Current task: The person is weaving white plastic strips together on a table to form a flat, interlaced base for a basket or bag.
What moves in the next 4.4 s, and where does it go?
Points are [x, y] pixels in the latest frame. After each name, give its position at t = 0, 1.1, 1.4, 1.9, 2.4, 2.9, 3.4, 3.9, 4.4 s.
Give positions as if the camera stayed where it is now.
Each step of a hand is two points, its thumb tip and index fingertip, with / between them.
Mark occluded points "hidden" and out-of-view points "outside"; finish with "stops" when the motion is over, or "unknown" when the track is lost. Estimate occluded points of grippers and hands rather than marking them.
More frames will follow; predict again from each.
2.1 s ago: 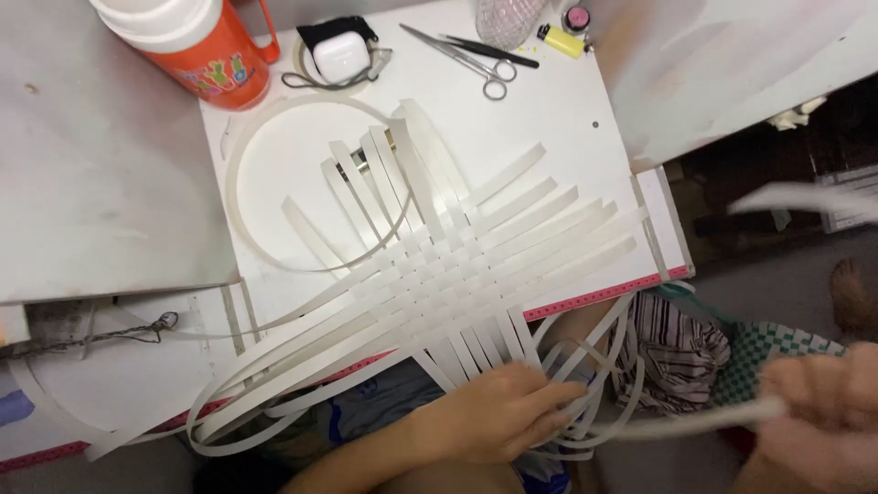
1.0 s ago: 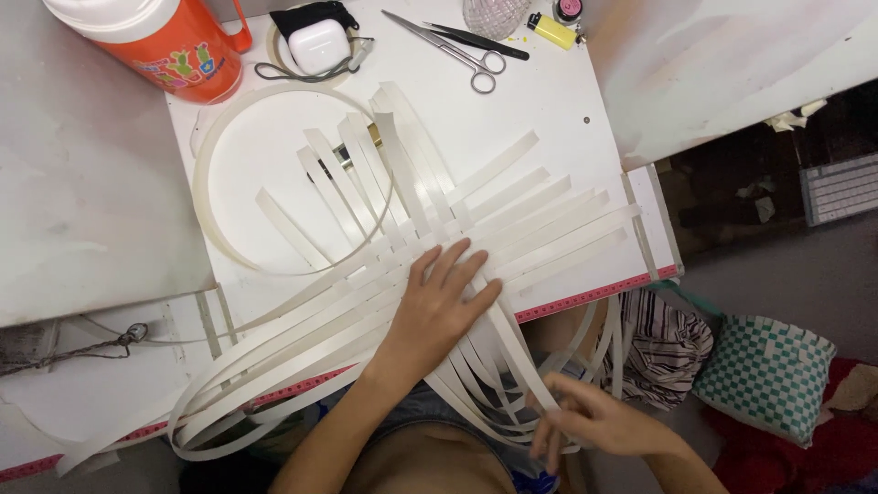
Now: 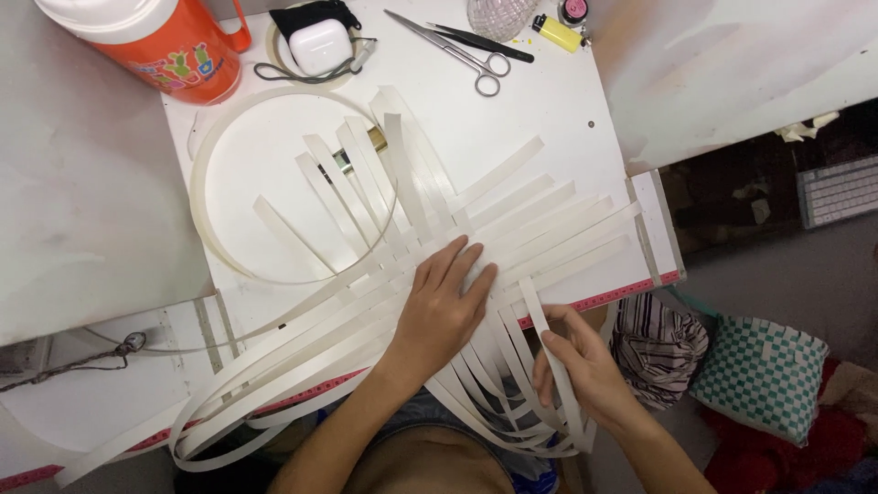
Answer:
white plastic strip: [557, 370] [556, 363] [559, 362] [560, 357] [556, 349] [557, 352] [547, 350] stops
left hand: [480, 294]/[491, 266] [479, 297]/[492, 264] [478, 294]/[485, 258] [478, 295]/[488, 259] [478, 295]/[487, 260] [481, 294]/[489, 256] [488, 269]/[501, 226] [484, 269]/[497, 230] [483, 263]/[499, 234]
right hand: [547, 334]/[531, 318] [539, 320]/[530, 322] [549, 321]/[537, 326] [557, 309]/[536, 309] [549, 297]/[533, 298] [548, 298]/[537, 320] [542, 300]/[533, 319] [546, 302]/[536, 319] [545, 307]/[540, 320]

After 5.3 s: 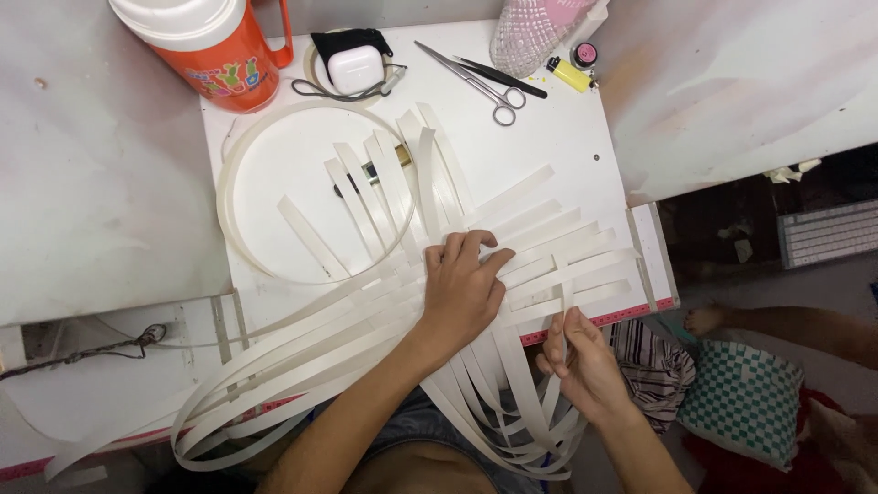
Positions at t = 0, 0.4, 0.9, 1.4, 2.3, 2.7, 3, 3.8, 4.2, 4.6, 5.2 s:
white plastic strip: [560, 364] [547, 360] [541, 361] [540, 357] [557, 365] [556, 362] [550, 357] [547, 347] [542, 333] stops
left hand: [493, 277]/[507, 252] [491, 277]/[511, 256] [493, 257]/[509, 253] [508, 258]/[520, 250] [509, 238]/[498, 220] [494, 246]/[493, 230] [495, 235]/[508, 240] [488, 214]/[508, 217] [496, 186]/[507, 192] [507, 179]/[515, 182] [519, 214]/[531, 198]
right hand: [573, 307]/[557, 328] [558, 313]/[542, 337] [551, 317]/[541, 344] [549, 310]/[536, 337] [548, 330]/[533, 355] [548, 331]/[538, 358] [539, 319]/[528, 346] [538, 313]/[530, 342] [533, 309]/[530, 343] stops

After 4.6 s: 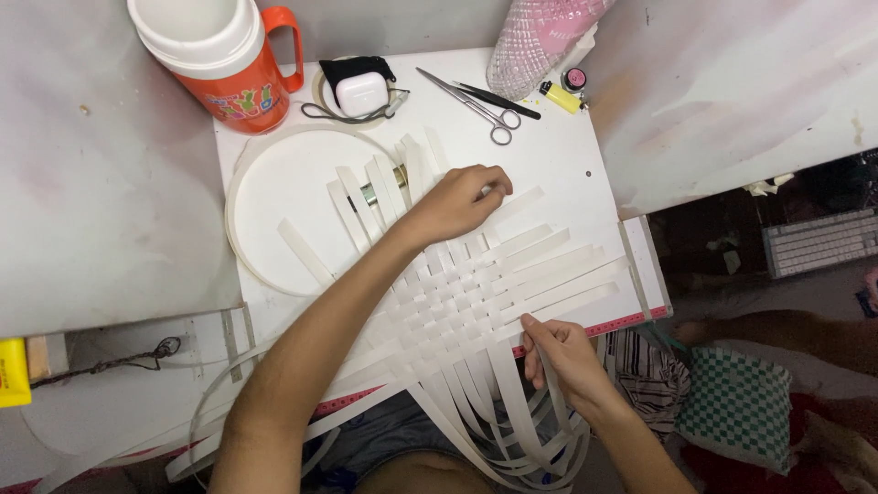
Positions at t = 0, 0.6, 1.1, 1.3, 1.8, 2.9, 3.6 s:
white plastic strip: [532, 336] [534, 336] [537, 333] [541, 332] [532, 331] [509, 353] [503, 346]
woven base of white strips: [447, 302] [447, 302] [449, 306] [447, 303] [446, 303] [438, 301] [409, 280]
left hand: [496, 194]/[504, 196] [509, 226]/[520, 211] [488, 278]/[494, 236] [484, 272]/[470, 223] [480, 271]/[479, 232] [450, 275]/[465, 233] [407, 275]/[415, 241]
right hand: [524, 320]/[524, 350] [523, 316]/[522, 352] [532, 320]/[523, 351] [560, 358]/[547, 375] [541, 340]/[534, 374] [518, 368]/[512, 375] [515, 358]/[508, 375]

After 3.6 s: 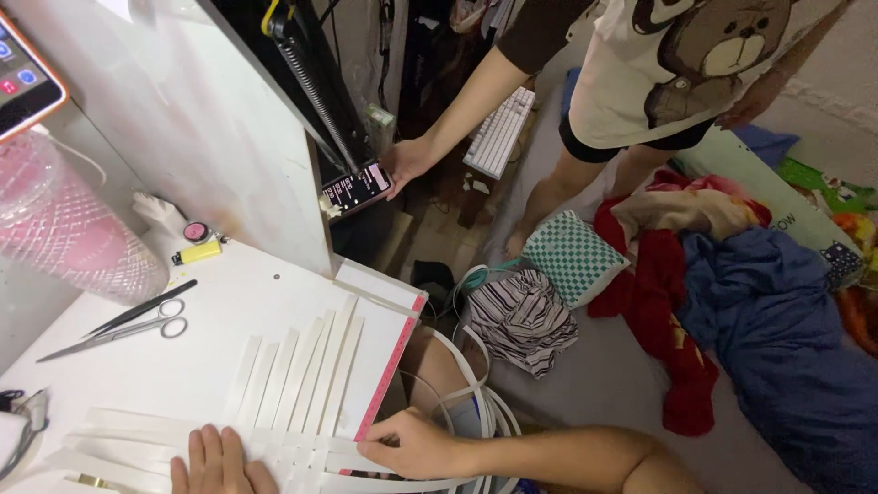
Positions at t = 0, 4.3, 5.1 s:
white plastic strip: [350, 449] hidden outside
white plastic strip: hidden [477, 296] outside
woven base of white strips: [268, 460] outside outside
right hand: [365, 448]/[378, 461] [483, 310]/[491, 306] outside

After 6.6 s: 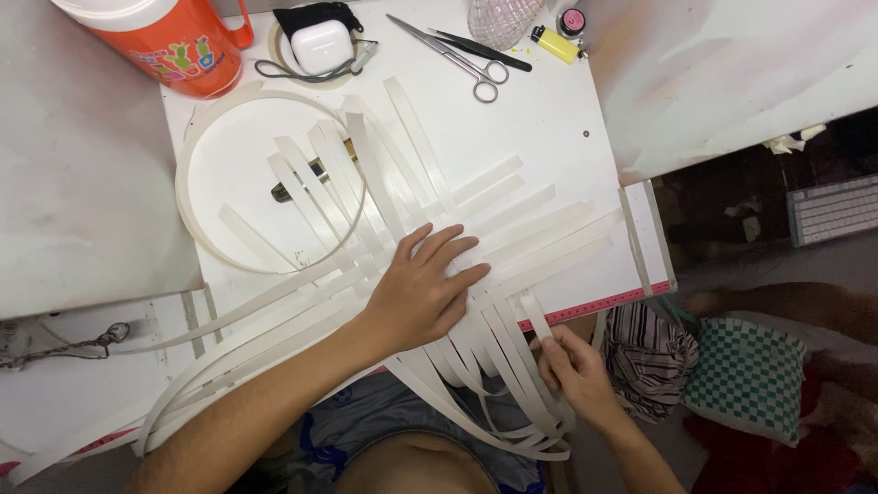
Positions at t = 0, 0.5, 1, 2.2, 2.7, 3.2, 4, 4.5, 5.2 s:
white plastic strip: [547, 343] [546, 333] [549, 323] [546, 347] [538, 338] [540, 336] [544, 333] [534, 328] [529, 315]
left hand: [458, 291]/[482, 267] [460, 296]/[483, 271] [458, 296]/[485, 273] [442, 284]/[467, 278] [454, 290]/[478, 280] [458, 283]/[493, 273] [456, 284]/[495, 271] [462, 281]/[480, 259] [454, 281]/[481, 259]
right hand: [547, 341]/[533, 351] [545, 331]/[536, 352] [550, 334]/[543, 321] [546, 341]/[536, 369] [534, 330]/[524, 354] [536, 330]/[530, 335] [545, 321]/[533, 341] [533, 320]/[524, 358] [527, 298]/[520, 320]

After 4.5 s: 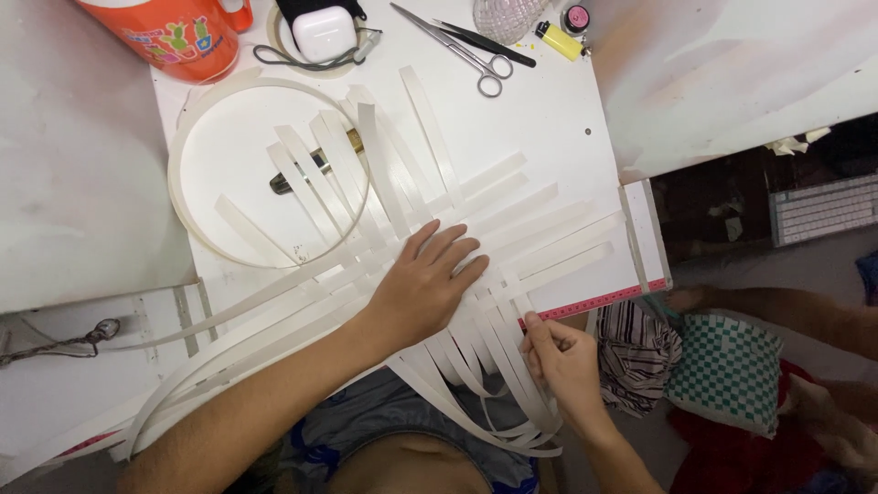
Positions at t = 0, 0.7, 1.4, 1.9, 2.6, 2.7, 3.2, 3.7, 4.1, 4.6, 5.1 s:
white plastic strip: [532, 327] [528, 313] [536, 315] [523, 326] [516, 329] [516, 328] [512, 326] [539, 314] [534, 309] stops
left hand: [463, 279]/[481, 258] [454, 280]/[482, 258] [457, 281]/[487, 252] [461, 278]/[490, 245] [461, 276]/[488, 242] [460, 276]/[487, 242] [467, 275]/[495, 238] [473, 275]/[479, 226] [465, 256]/[484, 222] [468, 254]/[485, 220] [478, 211]/[503, 197]
right hand: [532, 319]/[522, 357] [526, 297]/[518, 319] [523, 271]/[516, 276] [528, 283]/[524, 275] [524, 278]/[517, 318] [522, 275]/[515, 314] [519, 263]/[524, 320] [541, 302]/[536, 319] [536, 286]/[528, 308] [528, 280]/[525, 307] [534, 272]/[525, 296]

